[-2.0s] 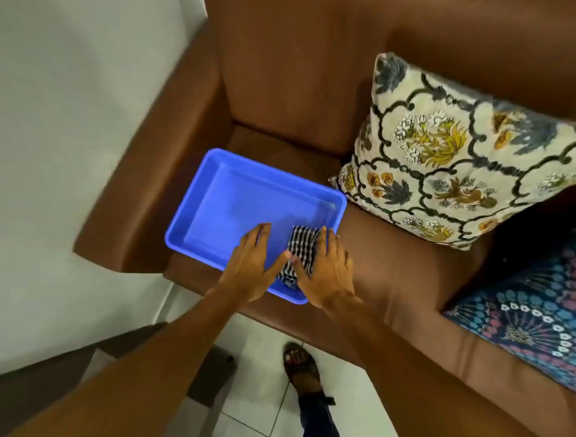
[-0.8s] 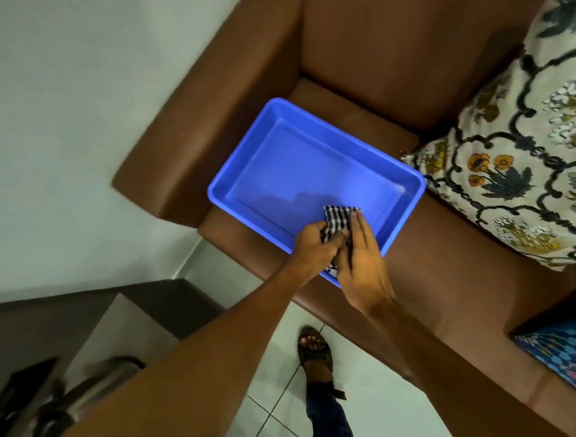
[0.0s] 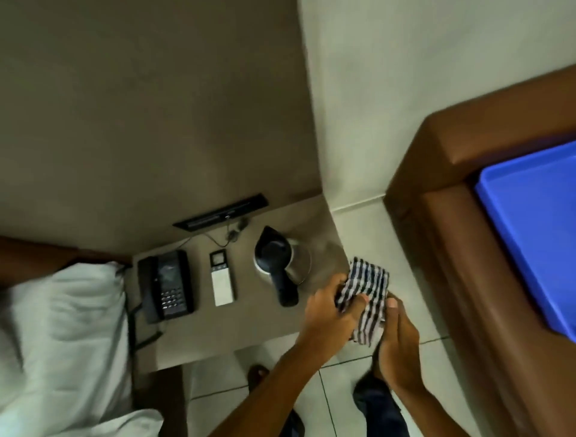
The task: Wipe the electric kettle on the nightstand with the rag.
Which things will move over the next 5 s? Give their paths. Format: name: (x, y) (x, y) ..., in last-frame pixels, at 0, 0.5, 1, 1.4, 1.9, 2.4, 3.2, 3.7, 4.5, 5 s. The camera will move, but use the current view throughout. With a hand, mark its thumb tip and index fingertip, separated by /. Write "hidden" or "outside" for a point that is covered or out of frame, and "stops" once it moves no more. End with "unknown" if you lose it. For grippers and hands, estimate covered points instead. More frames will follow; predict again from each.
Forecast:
black-and-white checkered rag: (365, 297) (236, 344) (209, 322) (212, 247) (215, 240) (202, 216) (208, 228) (183, 244) (256, 236) (239, 236)
steel electric kettle with black handle: (280, 259) (280, 259) (282, 259) (263, 247) (256, 215) (264, 239) (263, 242) (258, 249) (257, 264) (258, 263)
left hand: (365, 296)/(357, 283) (235, 344)/(227, 329) (204, 322)/(205, 316) (223, 284)/(220, 253) (223, 274)/(219, 243) (194, 238)/(199, 224) (205, 248)/(209, 231) (176, 251)/(178, 233) (237, 229)/(259, 224) (215, 229)/(240, 221)
right hand: (393, 303)/(377, 291) (275, 285)/(280, 281) (280, 262)/(278, 278) (276, 236)/(265, 268) (280, 196)/(273, 235) (284, 217)/(284, 255) (276, 224)/(286, 264) (244, 260)/(261, 272) (223, 301)/(261, 297) (232, 305)/(268, 301)

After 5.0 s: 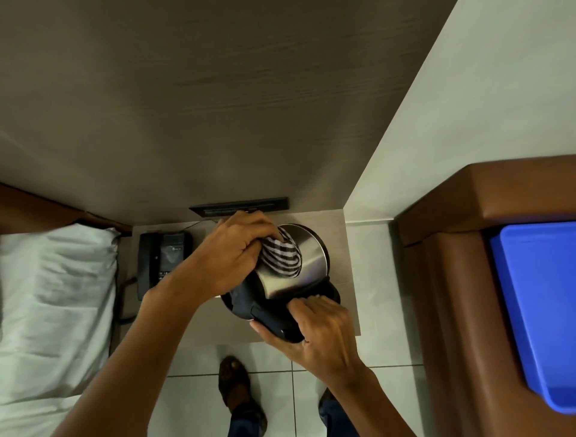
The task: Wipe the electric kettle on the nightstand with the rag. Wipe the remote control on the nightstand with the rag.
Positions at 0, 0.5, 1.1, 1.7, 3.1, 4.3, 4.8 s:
black-and-white checkered rag: (280, 253) (258, 221) (272, 220) (282, 229) (195, 329) (221, 245) (223, 255)
steel electric kettle with black handle: (280, 275) (280, 268) (291, 262) (280, 278) (294, 256) stops
left hand: (257, 241)/(281, 236) (235, 224)/(260, 216) (246, 216)/(271, 207) (258, 229)/(276, 226) (184, 322)/(193, 320) (218, 263)/(224, 244) (216, 274)/(226, 257)
right hand: (260, 321)/(293, 322) (265, 323)/(299, 320) (276, 320)/(309, 308) (267, 334)/(302, 327) (292, 273)/(299, 281) (224, 296)/(224, 270) (235, 304)/(227, 281)

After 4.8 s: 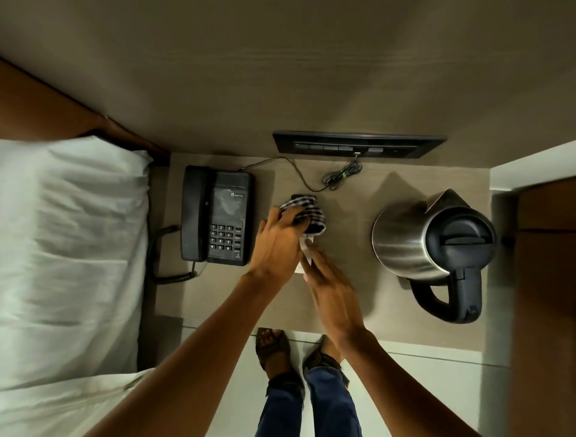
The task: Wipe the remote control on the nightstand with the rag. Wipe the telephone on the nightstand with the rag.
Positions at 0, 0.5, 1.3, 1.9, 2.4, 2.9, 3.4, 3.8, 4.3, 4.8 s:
black-and-white checkered rag: (306, 214) (296, 238) (292, 248) (292, 243) (287, 263) (281, 245) (284, 259) (212, 228) (227, 180) (221, 228)
left hand: (295, 240)/(310, 217) (284, 270)/(301, 240) (275, 287)/(297, 255) (275, 269)/(294, 246) (270, 294)/(292, 270) (264, 268)/(279, 243) (266, 275)/(285, 256) (193, 249)/(204, 220) (212, 208)/(229, 177) (213, 265)/(225, 230)
right hand: (310, 281)/(304, 250) (309, 277)/(308, 255) (319, 287)/(317, 256) (320, 289)/(318, 252) (322, 291)/(314, 260) (318, 291)/(315, 253) (316, 294)/(314, 254) (294, 281)/(290, 239) (244, 267)/(250, 227) (240, 272)/(248, 234)

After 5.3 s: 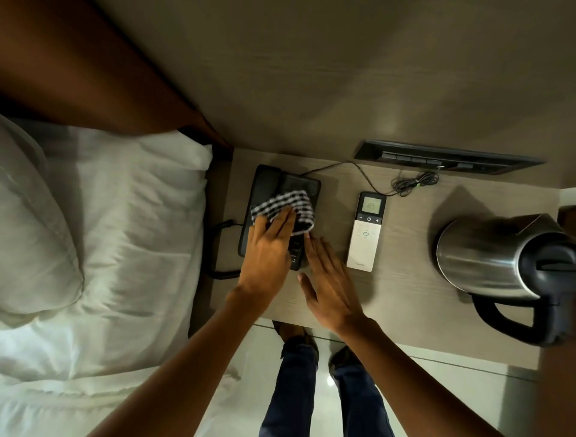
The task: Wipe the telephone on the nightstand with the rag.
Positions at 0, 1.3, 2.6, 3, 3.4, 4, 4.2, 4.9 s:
black-and-white checkered rag: (286, 210) (310, 197) (296, 218) (301, 183) (282, 256) (296, 225) (287, 252) (268, 270)
left hand: (282, 243)/(287, 211) (309, 228)/(315, 200) (286, 249)/(292, 220) (288, 215)/(298, 184) (269, 290)/(288, 262) (291, 257)/(304, 233) (273, 286)/(295, 260) (258, 301)/(272, 273)
right hand: (301, 272)/(312, 235) (300, 273)/(310, 237) (302, 275)/(311, 237) (301, 276)/(313, 234) (303, 277)/(311, 235) (303, 280)/(310, 239) (302, 285)/(305, 246) (299, 257)/(311, 228)

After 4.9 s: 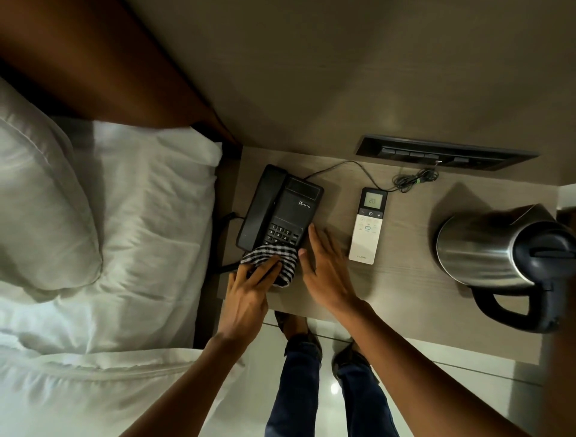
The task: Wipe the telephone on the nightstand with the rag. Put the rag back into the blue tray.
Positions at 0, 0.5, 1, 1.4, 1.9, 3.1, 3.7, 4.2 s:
black-and-white checkered rag: (273, 260) (284, 248) (293, 205) (285, 251) (296, 289) outside outside outside
left hand: (263, 289)/(276, 263) (274, 270)/(287, 246) (289, 235)/(298, 209) (273, 279)/(289, 255) (277, 301)/(293, 284) outside outside outside
right hand: (302, 247)/(315, 222) (307, 237)/(317, 209) (304, 240)/(306, 215) (305, 249)/(316, 206) (309, 257)/(314, 216) outside outside outside

